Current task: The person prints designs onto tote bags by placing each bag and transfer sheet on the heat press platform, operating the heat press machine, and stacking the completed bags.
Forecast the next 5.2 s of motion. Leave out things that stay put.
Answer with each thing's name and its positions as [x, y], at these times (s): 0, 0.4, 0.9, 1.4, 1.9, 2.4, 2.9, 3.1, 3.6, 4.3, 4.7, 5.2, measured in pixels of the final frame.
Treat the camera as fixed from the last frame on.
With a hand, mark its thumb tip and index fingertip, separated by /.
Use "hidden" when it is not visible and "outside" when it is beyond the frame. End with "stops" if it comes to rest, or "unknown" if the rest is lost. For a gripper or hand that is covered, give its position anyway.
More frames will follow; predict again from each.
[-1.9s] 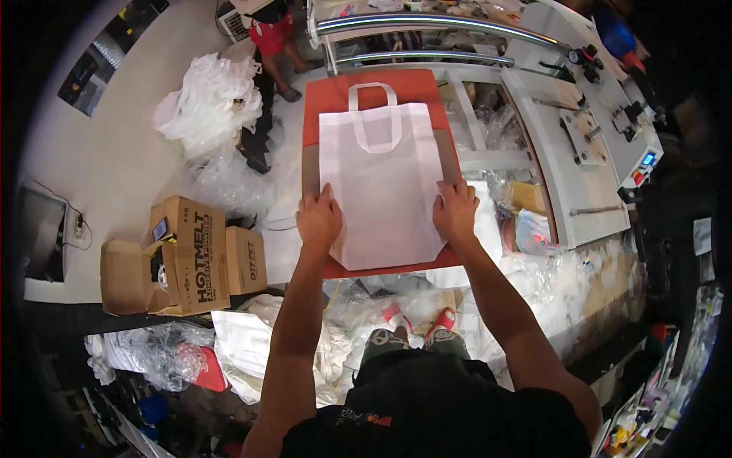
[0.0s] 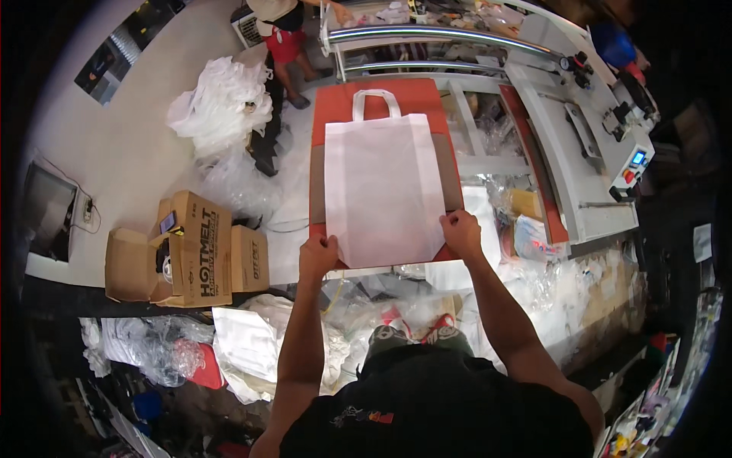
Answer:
DepED logo transfer sheet: hidden hidden hidden hidden hidden [481, 310] [445, 306] [447, 319] [459, 327] [388, 192] [387, 175] [387, 173]
left hand: [334, 236]/[327, 244] [284, 258]/[282, 266] [367, 371]/[356, 379] [403, 336]/[394, 343] [404, 343]/[395, 346] [448, 309]/[444, 307] [418, 301]/[419, 301] [417, 309]/[415, 308] [435, 323]/[435, 322] [344, 191]/[343, 188] [345, 183]/[340, 173] [350, 194]/[348, 179]
right hand: [444, 219]/[450, 224] [489, 239]/[492, 242] [529, 276]/[533, 272] [546, 294]/[547, 290] [547, 272]/[545, 267] [492, 293]/[487, 286] [476, 296]/[475, 293] [490, 294]/[488, 291] [534, 261]/[536, 257] [503, 247]/[504, 237] [425, 198]/[428, 178] [425, 196]/[428, 176]

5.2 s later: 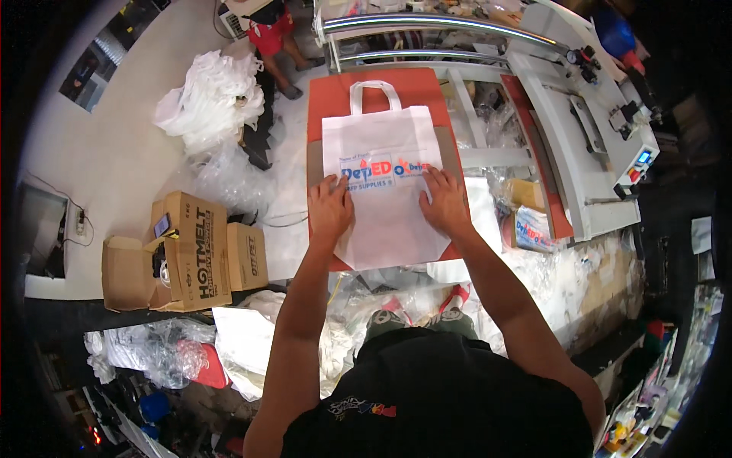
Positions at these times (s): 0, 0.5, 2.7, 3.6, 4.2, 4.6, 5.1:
white tote bag: hidden hidden [451, 233] [451, 233] [451, 233] [450, 229] [473, 242]
DepED logo transfer sheet: hidden hidden [610, 204] [581, 163] [496, 283] hidden hidden
left hand: [347, 195]/[344, 179] [281, 245]/[270, 233] [424, 397]/[425, 399] [477, 375]/[472, 376] [483, 380]/[479, 380] [479, 427]/[476, 430] [465, 370]/[457, 370]
right hand: [424, 195]/[427, 173] [576, 200]/[587, 191] [503, 237]/[504, 218] [579, 164]/[576, 158] [501, 262]/[505, 252] [469, 239]/[486, 231] [488, 245]/[493, 235]

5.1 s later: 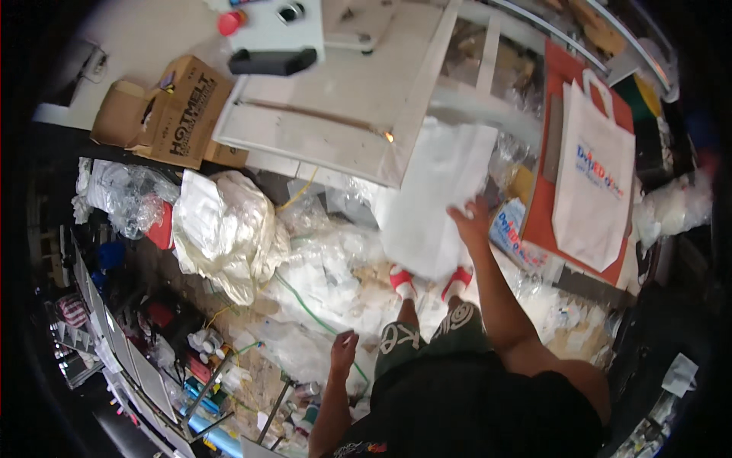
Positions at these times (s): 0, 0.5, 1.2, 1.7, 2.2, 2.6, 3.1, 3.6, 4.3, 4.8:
white tote bag: [435, 197] [515, 307] hidden [602, 186] [603, 185] [594, 183] [609, 193] stops
DepED logo transfer sheet: hidden hidden hidden hidden hidden hidden hidden [489, 236] [510, 258] [532, 282]
left hand: [357, 334]/[352, 331] [438, 289]/[429, 273] unknown
right hand: [453, 212]/[466, 206] [528, 285]/[538, 255] unknown

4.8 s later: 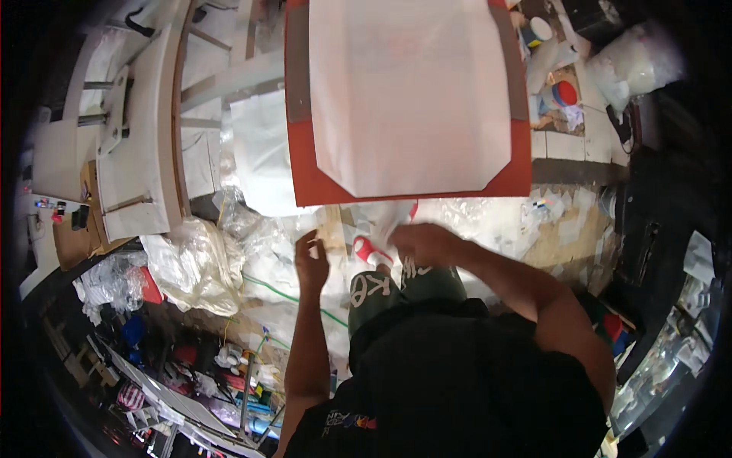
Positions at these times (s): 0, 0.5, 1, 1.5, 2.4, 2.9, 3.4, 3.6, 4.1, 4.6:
DepED logo transfer sheet: [391, 223] [417, 46] [415, 45] [416, 44] [416, 44] [416, 44] hidden hidden hidden hidden
sliding heat press head: [120, 120] [120, 120] [120, 120] [120, 120] [121, 108] [182, 55] [389, 12] [435, 2] [468, 7] [468, 7]
left hand: [321, 241]/[315, 231] [261, 126]/[238, 105] [361, 85]/[352, 54] [326, 91]/[312, 58] [107, 192]/[96, 193] [152, 239]/[137, 228] [228, 266]/[222, 258] [222, 259]/[216, 250] [194, 280]/[193, 273] [205, 300]/[204, 295]
right hand: [404, 240]/[400, 231] [474, 35]/[480, 21] [466, 90]/[476, 64] [482, 96]/[497, 67] [509, 238]/[518, 232] [159, 215]/[142, 182] [339, 154]/[342, 129] [399, 160]/[401, 134] [153, 145]/[155, 129] [162, 205]/[161, 199]

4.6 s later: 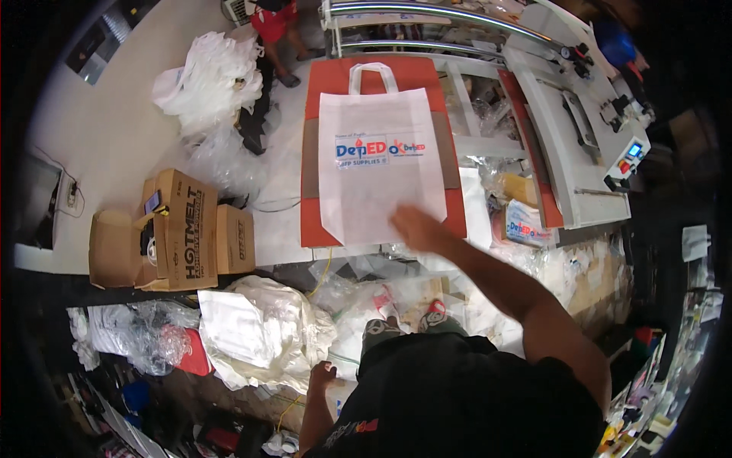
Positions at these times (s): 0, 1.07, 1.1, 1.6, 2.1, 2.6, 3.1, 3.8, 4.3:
white tote bag: [474, 212] [474, 212] [474, 212] [474, 212] [474, 212] [461, 216] [463, 213] [484, 232] [457, 261]
DepED logo transfer sheet: [380, 150] [301, 249] [297, 281] hidden hidden hidden hidden hidden hidden
left hand: [335, 366]/[329, 362] [332, 281]/[328, 279] [323, 315]/[317, 314] [357, 339]/[351, 341] [382, 399]/[375, 400] [399, 391]/[393, 392] [407, 354]/[401, 354] [404, 315]/[398, 315] [367, 229]/[359, 196]
right hand: [406, 228]/[402, 223] [564, 301]/[564, 301] [572, 280]/[573, 280] [613, 176]/[618, 180] [475, 238]/[489, 232] [470, 239]/[486, 237] [476, 222]/[484, 223] [501, 247]/[497, 243] [527, 228]/[524, 217]

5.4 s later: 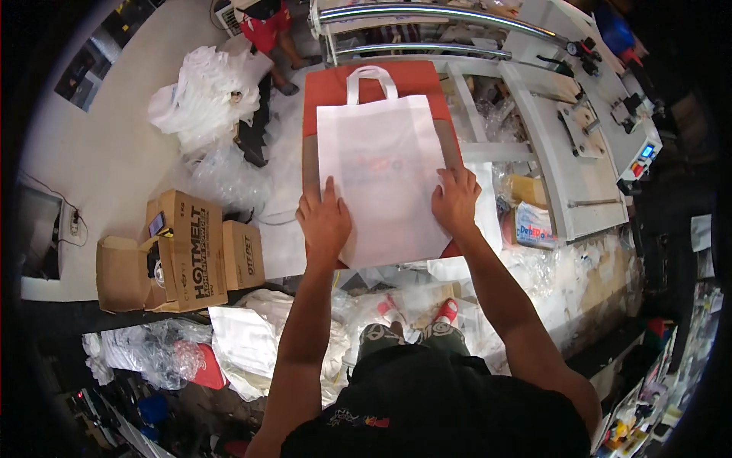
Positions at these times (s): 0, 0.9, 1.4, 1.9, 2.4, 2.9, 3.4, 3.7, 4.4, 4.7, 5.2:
DepED logo transfer sheet: hidden [520, 228] [523, 222] [497, 293] [382, 165] [387, 161] stops
sliding heat press head: [586, 137] [586, 137] [586, 137] [586, 137] [586, 137] [586, 137] [586, 137] [586, 137] [609, 151] stops
left hand: [343, 202]/[333, 180] [333, 349]/[328, 343] [427, 329]/[424, 325] [461, 281]/[461, 272] [330, 165]/[328, 163] [338, 161]/[332, 159] [268, 239]/[263, 234] [285, 306]/[283, 305] [363, 344]/[362, 345] [376, 346]/[373, 347] [369, 345]/[368, 345]
right hand: [440, 187]/[440, 174] [529, 240]/[534, 227] [530, 240]/[531, 233] [502, 272]/[499, 262] [438, 186]/[440, 168] [431, 183]/[433, 166] [525, 220]/[532, 210] [605, 223]/[615, 218] [620, 178]/[622, 189] stops

